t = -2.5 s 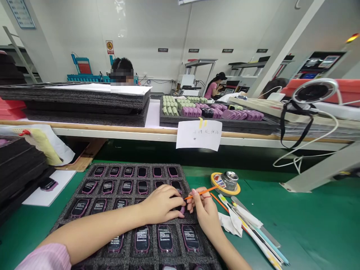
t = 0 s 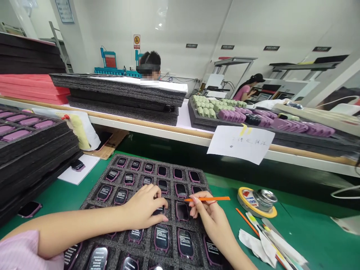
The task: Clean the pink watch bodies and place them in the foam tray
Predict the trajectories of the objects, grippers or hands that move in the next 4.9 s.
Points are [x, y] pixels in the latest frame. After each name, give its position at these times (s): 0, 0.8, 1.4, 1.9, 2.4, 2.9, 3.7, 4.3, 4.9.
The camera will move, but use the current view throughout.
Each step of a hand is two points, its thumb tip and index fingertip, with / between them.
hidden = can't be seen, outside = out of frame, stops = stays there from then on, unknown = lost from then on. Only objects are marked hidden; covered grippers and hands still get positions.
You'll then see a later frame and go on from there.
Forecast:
orange plastic stick: [207, 200] [184, 201] [197, 210] [188, 225] [189, 227] [227, 230] [220, 242] [261, 245] [250, 243]
left hand: [168, 223]/[166, 207] [165, 223]/[164, 196] [166, 255]/[165, 237] [161, 254]/[162, 234] [166, 260]/[159, 234] outside/[192, 246] [193, 264]/[190, 234] outside/[219, 250] [216, 264]/[215, 244]
right hand: [193, 196]/[189, 199] [172, 198]/[173, 204] [181, 205]/[180, 211] [173, 221]/[173, 231] [174, 223]/[175, 232] [209, 221]/[206, 224] [202, 234]/[202, 246] [240, 230]/[234, 236] [231, 232]/[229, 245]

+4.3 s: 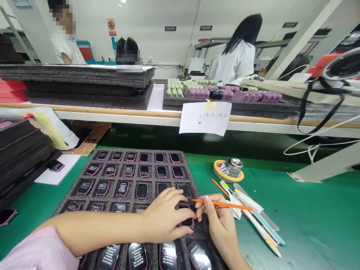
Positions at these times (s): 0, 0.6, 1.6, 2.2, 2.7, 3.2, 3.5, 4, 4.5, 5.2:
orange plastic stick: [222, 204] [215, 205] [244, 253] [240, 257] [213, 253] [203, 251] [205, 254] [169, 250] [167, 255] [135, 245]
pink watch body: [199, 256] [199, 256] [198, 268] [200, 262] hidden hidden hidden [201, 259] stops
pink watch body: [137, 256] [137, 256] hidden hidden hidden hidden [141, 255] [133, 266] [134, 261] hidden
pink watch body: [109, 256] [109, 256] [109, 256] [109, 256] [109, 256] [109, 256] [110, 256] [110, 256] [111, 256] [98, 257]
left hand: [194, 234]/[193, 216] [189, 228]/[188, 212] outside/[206, 267] outside/[186, 257] outside/[172, 258] outside/[170, 244] outside/[144, 257] outside/[140, 260] outside/[119, 255] outside/[105, 258]
right hand: [205, 196]/[202, 202] [199, 199]/[200, 210] [224, 241]/[220, 257] [216, 244]/[216, 261] [190, 242]/[185, 249] [181, 243]/[178, 254] [181, 245]/[178, 253] [149, 247]/[145, 257] [147, 251]/[143, 263] [117, 243]/[113, 256]

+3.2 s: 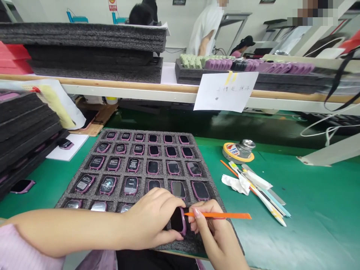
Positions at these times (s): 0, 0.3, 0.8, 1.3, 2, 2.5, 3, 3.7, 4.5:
orange plastic stick: [217, 215] [221, 217] [184, 214] [184, 218] [151, 209] [150, 211] [131, 208] [117, 209] [91, 210]
pink watch body: hidden [154, 220] [149, 227] [149, 224] hidden hidden hidden hidden hidden
pink watch body: [127, 208] [127, 210] [127, 215] [126, 220] [115, 219] [112, 221] [110, 227] hidden hidden
pink watch body: [98, 207] [98, 207] [98, 207] hidden hidden hidden [86, 221] [87, 219] hidden
pink watch body: [73, 205] [73, 205] [73, 205] [73, 205] [73, 205] [73, 205] hidden hidden [68, 213]
left hand: [184, 240]/[183, 211] [162, 239]/[158, 222] [151, 236]/[155, 222] [139, 238]/[134, 220] [122, 234]/[122, 221] [121, 238]/[117, 214] [96, 236]/[99, 219] [93, 239]/[90, 210] [66, 230]/[69, 216]
right hand: [195, 209]/[191, 219] [196, 210]/[192, 218] [164, 212]/[160, 221] [163, 215]/[159, 224] [133, 208]/[129, 220] [131, 210]/[128, 222] [112, 208]/[111, 210] [99, 208]/[97, 218] [76, 207]/[77, 214]

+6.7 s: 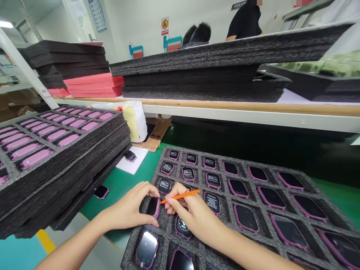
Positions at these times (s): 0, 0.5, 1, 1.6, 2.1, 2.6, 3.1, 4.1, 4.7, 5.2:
orange plastic stick: [181, 197] [228, 202] [219, 216] [266, 222] [267, 226] [263, 227] [267, 195] [263, 193] [211, 180] [211, 182]
pink watch body: [183, 227] [180, 220] [179, 221] hidden hidden [184, 226] stops
left hand: [159, 226]/[158, 200] [194, 256]/[193, 231] [188, 242]/[188, 222] outside/[231, 247] [225, 259]/[224, 241] [230, 231]/[222, 217] [221, 217]/[219, 202] [197, 210]/[192, 195] [189, 206]/[186, 185] [181, 200]/[173, 189]
right hand: [164, 195]/[169, 203] [211, 197]/[209, 205] [200, 212]/[200, 223] [240, 210]/[234, 216] [245, 218]/[240, 231] [239, 220]/[238, 235] [247, 189]/[237, 192] [237, 187]/[230, 193] [197, 177]/[197, 184] [198, 178]/[198, 187]

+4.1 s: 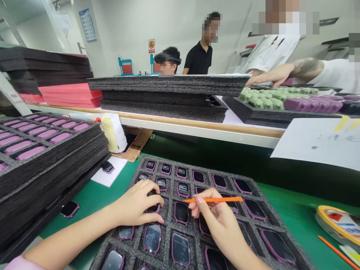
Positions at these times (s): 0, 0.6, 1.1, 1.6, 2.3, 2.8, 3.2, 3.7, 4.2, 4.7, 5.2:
orange plastic stick: [213, 200] [176, 190] [176, 192] [154, 186] [153, 186] [163, 176] [158, 165] [158, 166] [185, 168] [182, 169] [179, 173]
pink watch body: hidden hidden [137, 200] [130, 200] [132, 196] [134, 202] stops
left hand: [164, 221]/[162, 206] [158, 218]/[157, 196] [151, 212]/[146, 201] [137, 210]/[139, 200] [138, 208]/[138, 188] [145, 186]/[146, 180] [145, 187]/[146, 179] [145, 186]/[145, 172] [168, 199]/[168, 188] [164, 197]/[167, 186] [162, 192]/[164, 188]
right hand: [194, 196]/[192, 202] [163, 188]/[166, 195] [164, 189]/[167, 197] [143, 181]/[148, 188] [143, 183]/[147, 190] [151, 173]/[154, 179] [149, 163]/[148, 165] [150, 165]/[150, 168] [176, 164]/[175, 168] [172, 167]/[172, 171] [170, 170]/[170, 176]

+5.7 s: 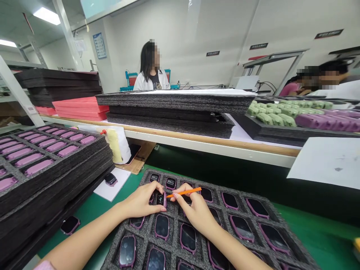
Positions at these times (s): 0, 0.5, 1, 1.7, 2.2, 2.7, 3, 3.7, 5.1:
orange plastic stick: [184, 193] [214, 190] [210, 192] [207, 194] [209, 197] [208, 196] [210, 193] [203, 176] [181, 171]
pink watch body: [170, 182] hidden hidden hidden hidden hidden hidden hidden [163, 182]
left hand: [165, 210]/[162, 195] [184, 218]/[184, 209] [190, 219]/[191, 208] [186, 197]/[191, 193] [189, 192]/[191, 189] [190, 188]/[193, 188] [190, 196]/[191, 188] [188, 193]/[186, 178] [169, 189]/[167, 178]
right hand: [173, 190]/[172, 197] [201, 183]/[198, 187] [198, 186]/[196, 190] [194, 190]/[192, 194] [197, 195]/[197, 200] [196, 193]/[196, 199] [195, 186]/[195, 192] [190, 173]/[188, 172] [170, 168]/[169, 167]

